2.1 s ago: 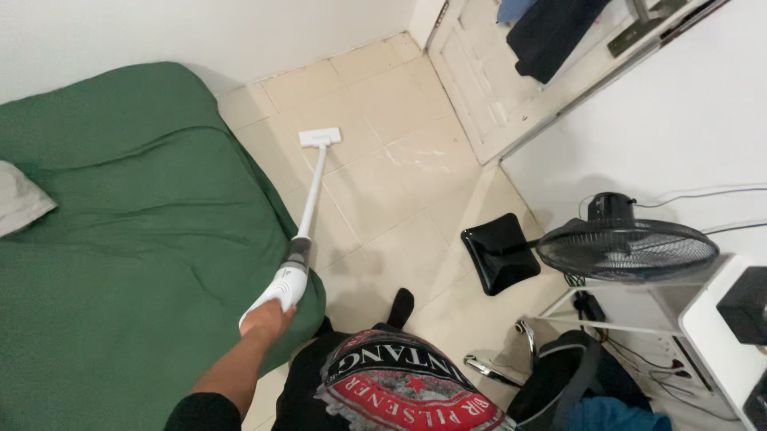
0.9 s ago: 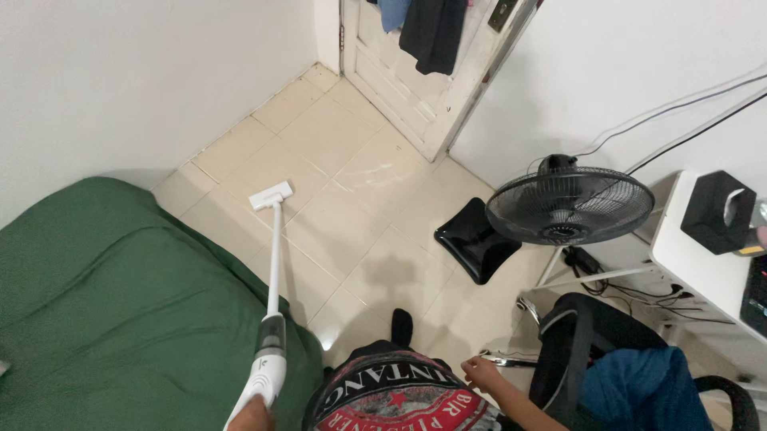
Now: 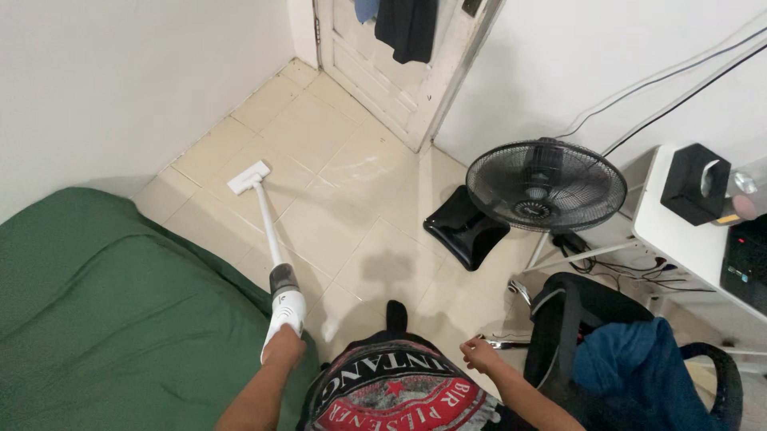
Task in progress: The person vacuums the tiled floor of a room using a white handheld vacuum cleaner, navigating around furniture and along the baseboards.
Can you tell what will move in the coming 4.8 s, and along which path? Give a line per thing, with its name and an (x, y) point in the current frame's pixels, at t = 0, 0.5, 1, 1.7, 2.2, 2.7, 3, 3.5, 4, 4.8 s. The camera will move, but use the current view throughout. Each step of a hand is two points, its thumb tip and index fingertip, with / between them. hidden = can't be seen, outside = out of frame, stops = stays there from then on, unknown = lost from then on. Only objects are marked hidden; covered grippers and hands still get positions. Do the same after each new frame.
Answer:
white stick vacuum cleaner: (283, 277) (258, 316) (290, 275) (316, 306) (310, 260) (282, 238) (260, 222) (252, 224) (235, 224) (239, 173)
left hand: (302, 340)/(288, 333) (246, 394)/(246, 386) (292, 337)/(290, 333) (311, 370)/(308, 359) (305, 318)/(302, 316) (272, 293)/(270, 291) (239, 273)/(239, 269) (229, 277)/(231, 273) (203, 283)/(205, 275) (209, 216)/(210, 216)
right hand: (455, 341)/(458, 345) (455, 338)/(458, 342) (462, 319)/(465, 323) (475, 282)/(477, 287) (493, 310)/(496, 308) (469, 283)/(472, 288) (427, 251)/(429, 256) (436, 277)/(441, 282) (410, 245)/(414, 251) (397, 175)/(401, 182)

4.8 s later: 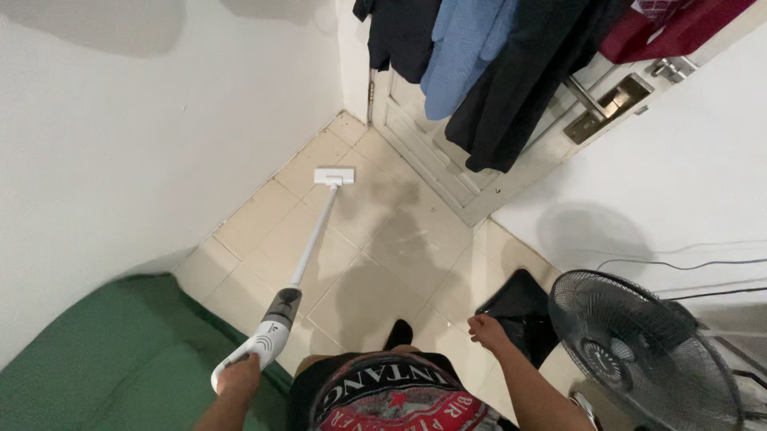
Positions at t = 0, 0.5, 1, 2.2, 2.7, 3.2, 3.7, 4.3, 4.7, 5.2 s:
white stick vacuum cleaner: (286, 300) (267, 251) (231, 287) (253, 255) (246, 275) (254, 251) (253, 269) (193, 310) (240, 255) (320, 265)
left hand: (254, 363)/(254, 357) (229, 303)/(231, 296) (190, 321)/(192, 318) (216, 298)/(215, 295) (218, 323)/(210, 324) (225, 296)/(228, 313) (225, 330)/(217, 330) (186, 329)/(184, 311) (181, 304)/(185, 284) (296, 329)/(291, 313)
right hand: (464, 315)/(466, 318) (423, 385)/(423, 393) (398, 376)/(401, 381) (372, 415)/(374, 421) (372, 370)/(375, 377) (373, 390)/(377, 395) (376, 407)/(379, 411) (371, 391)/(375, 397) (368, 399)/(372, 406) (345, 398)/(354, 395)

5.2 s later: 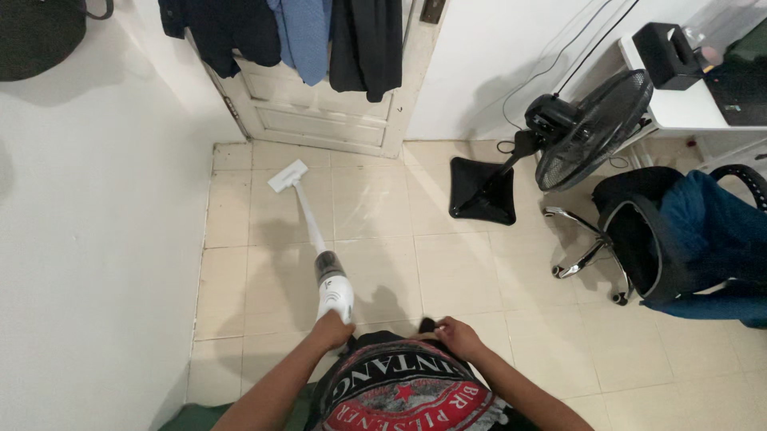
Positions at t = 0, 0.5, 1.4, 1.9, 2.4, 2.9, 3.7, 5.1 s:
white stick vacuum cleaner: (327, 265) (386, 270) (404, 263) (386, 250) (438, 282) (436, 259) (389, 180) (366, 129)
left hand: (354, 325)/(336, 320) (428, 319)/(427, 313) (455, 305)/(453, 278) (428, 285)/(416, 258) (311, 414)/(299, 419) (364, 373)/(359, 377) (350, 237)/(339, 230) (416, 137)/(393, 125)
right hand: (433, 331)/(436, 325) (429, 339)/(418, 303) (429, 300)/(431, 277) (418, 286)/(418, 274) (493, 312)/(488, 303) (497, 285)/(488, 277) (451, 193)/(446, 186) (420, 138)/(412, 134)

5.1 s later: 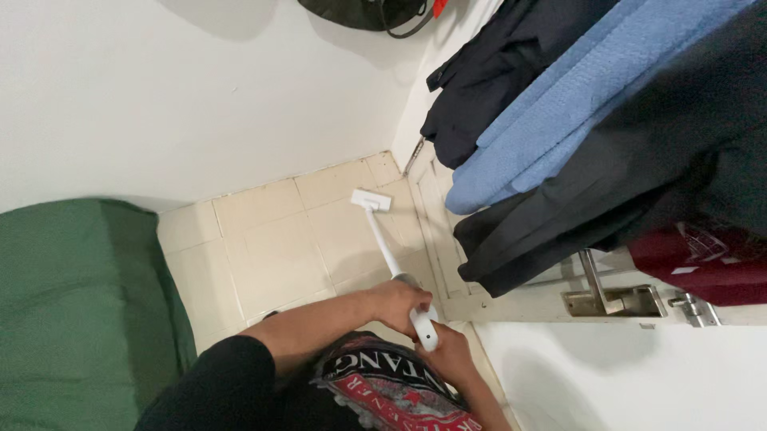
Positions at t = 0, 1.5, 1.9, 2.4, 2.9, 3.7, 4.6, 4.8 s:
white stick vacuum cleaner: (403, 280) (373, 274) (369, 271) (365, 270) (358, 274) (352, 268) (304, 265) (287, 252)
left hand: (415, 341)/(422, 309) (408, 321)/(403, 290) (405, 318)/(402, 291) (401, 314)/(397, 289) (396, 316)/(392, 290) (377, 310)/(381, 271) (343, 313)/(351, 265) (322, 302)/(331, 255)
right hand: (418, 347)/(419, 334) (415, 329)/(410, 317) (412, 324)/(410, 314) (409, 323)/(405, 310) (405, 325)/(401, 313) (395, 315)/(394, 307) (360, 309)/(357, 301) (335, 298)/(333, 292)

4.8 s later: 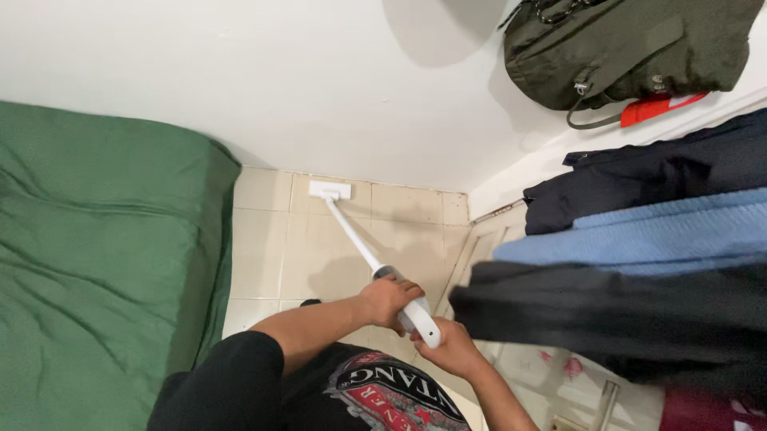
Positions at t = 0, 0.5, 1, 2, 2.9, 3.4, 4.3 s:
white stick vacuum cleaner: (386, 277) (386, 282) (386, 287) (382, 289) (344, 280) (345, 286) (347, 286)
left hand: (399, 339)/(422, 296) (396, 342)/(418, 299) (396, 346)/(417, 303) (397, 338)/(408, 302) (364, 299)/(368, 306) (351, 294)/(363, 319) (349, 293)/(369, 309)
right hand: (420, 346)/(418, 338) (415, 351)/(415, 342) (414, 357)/(415, 348) (391, 358)/(400, 346) (331, 356)/(339, 332) (348, 344)/(352, 348) (346, 342)/(348, 345)

